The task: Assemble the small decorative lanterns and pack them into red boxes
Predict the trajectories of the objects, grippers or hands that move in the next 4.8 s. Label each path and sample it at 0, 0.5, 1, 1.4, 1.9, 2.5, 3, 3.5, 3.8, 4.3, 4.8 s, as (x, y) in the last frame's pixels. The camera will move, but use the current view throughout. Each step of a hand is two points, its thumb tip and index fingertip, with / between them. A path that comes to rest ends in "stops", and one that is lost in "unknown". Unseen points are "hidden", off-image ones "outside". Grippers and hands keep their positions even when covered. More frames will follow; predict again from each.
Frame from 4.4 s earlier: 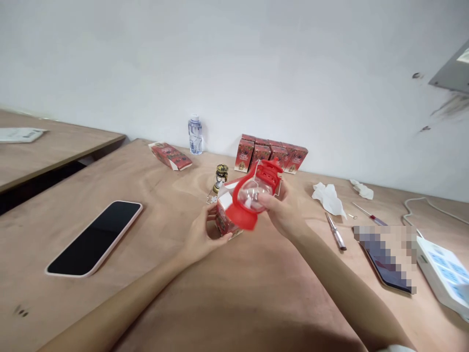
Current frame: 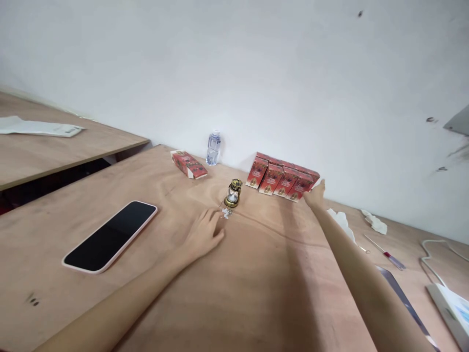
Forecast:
black and gold lantern: (233, 194) (235, 192) (243, 202) (256, 201) (258, 200) (256, 202) (251, 205) stops
left hand: (222, 229)/(225, 216) (234, 202)/(230, 184) (243, 200)/(241, 196) (234, 198)/(236, 197) (231, 213)/(230, 211) (234, 203)/(231, 206) (247, 207)/(248, 210) stops
right hand: (305, 191)/(317, 176) (236, 218)/(229, 211) (247, 215)/(237, 198) (251, 207)/(258, 194) (250, 206)/(259, 194) (249, 209)/(255, 194) (241, 212)/(246, 197) (242, 213)/(246, 198) (242, 212)/(247, 197) (245, 211)/(249, 196) (247, 211)/(250, 196)

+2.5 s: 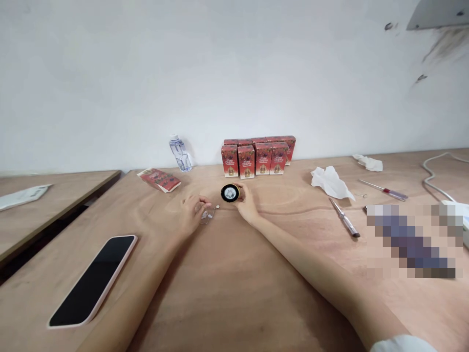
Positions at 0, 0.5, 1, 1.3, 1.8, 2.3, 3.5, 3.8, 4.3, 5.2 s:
black and gold lantern: (232, 193) (225, 199) (223, 202) (224, 200) (224, 199) (225, 198) (225, 197) (231, 193) stops
silver button battery: (217, 206) (217, 206) (217, 206) (217, 206) (217, 206) (217, 206) (217, 206) (217, 206) (219, 206) (223, 198)
left hand: (210, 203)/(210, 206) (218, 203)/(223, 205) (221, 202)/(219, 204) (220, 201)/(219, 201) (220, 203)/(221, 203) (221, 203)/(220, 203) (217, 199)/(216, 208) (212, 201)/(212, 203) (219, 207)/(220, 208) (221, 202)/(222, 201)
right hand: (231, 202)/(232, 185) (222, 208)/(222, 191) (223, 209)/(221, 193) (223, 208)/(222, 192) (226, 206)/(224, 190) (228, 205)/(225, 189) (228, 202)/(227, 187) (233, 200)/(234, 184) stops

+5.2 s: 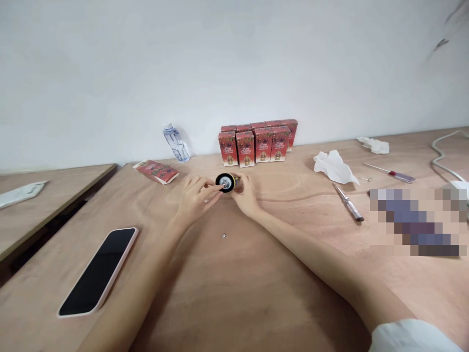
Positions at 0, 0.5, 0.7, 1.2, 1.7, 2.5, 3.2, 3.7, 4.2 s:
left hand: (220, 191)/(221, 191) (218, 245)/(223, 241) (221, 237)/(224, 240) (218, 189)/(219, 190) (215, 183)/(211, 176) (204, 193)/(203, 195) (204, 183)/(203, 185) (217, 190)/(218, 193) (213, 189)/(216, 191)

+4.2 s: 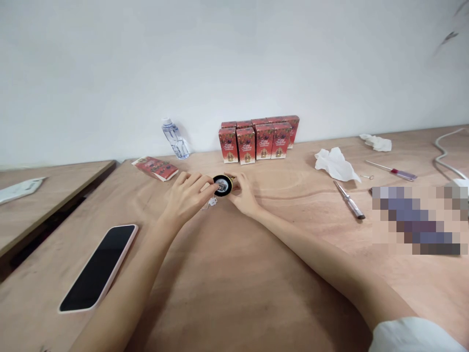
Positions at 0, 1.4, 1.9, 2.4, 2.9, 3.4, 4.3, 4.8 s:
small white battery cover: (213, 201) (213, 201) (211, 192) (209, 180) (214, 185) (228, 219) (226, 197) (219, 187)
left hand: (213, 186)/(216, 189) (213, 199)/(214, 199) (207, 185)/(207, 187) (217, 181)/(216, 175) (221, 185)/(218, 182) (217, 183)/(218, 184) (226, 197)/(230, 195) (217, 184)/(221, 182)

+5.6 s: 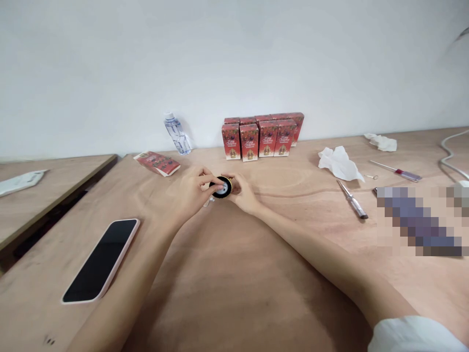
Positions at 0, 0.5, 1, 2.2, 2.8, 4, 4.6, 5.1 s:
left hand: (222, 182)/(222, 184) (225, 188)/(225, 181) (211, 200)/(205, 200) (221, 186)/(220, 173) (211, 197)/(211, 198) (214, 179)/(214, 180) (219, 186)/(223, 187) (214, 184)/(221, 187)
right hand: (221, 195)/(221, 176) (227, 194)/(221, 179) stops

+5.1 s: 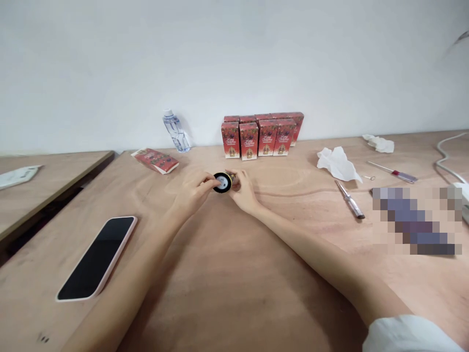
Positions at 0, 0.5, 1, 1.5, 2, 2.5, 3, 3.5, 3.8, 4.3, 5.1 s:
left hand: (213, 182)/(220, 185) (215, 182)/(220, 181) (215, 184)/(219, 185) (215, 186)/(221, 188) (215, 186)/(220, 189) (212, 187)/(222, 190) (211, 185)/(218, 188) (218, 190)/(223, 178) (226, 193)/(226, 186) (199, 207)/(194, 204) (203, 199)/(200, 200)
right hand: (227, 189)/(225, 172) (228, 188)/(225, 171) (234, 189)/(228, 170) (232, 189)/(226, 171) (232, 190)/(226, 172) (228, 191)/(222, 175) (226, 191)/(221, 174) (229, 187)/(229, 168) (224, 177)/(226, 174) (238, 166)/(230, 173) (233, 172)/(230, 172)

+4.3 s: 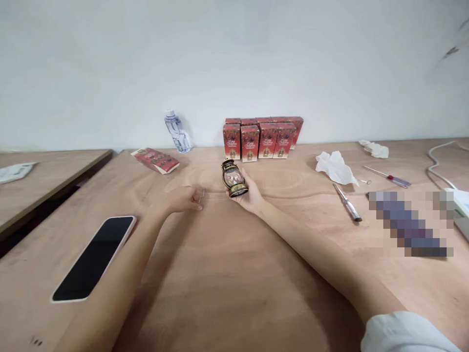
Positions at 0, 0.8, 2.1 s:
black and gold lantern: (234, 178) (230, 176) (219, 190)
thin wire lantern handle: (200, 195) hidden (195, 180)
left hand: (199, 208)/(195, 204) (203, 200)/(201, 200) (194, 168)/(194, 174)
right hand: (239, 168)/(231, 175) (235, 173)/(231, 173) (222, 193)/(220, 181)

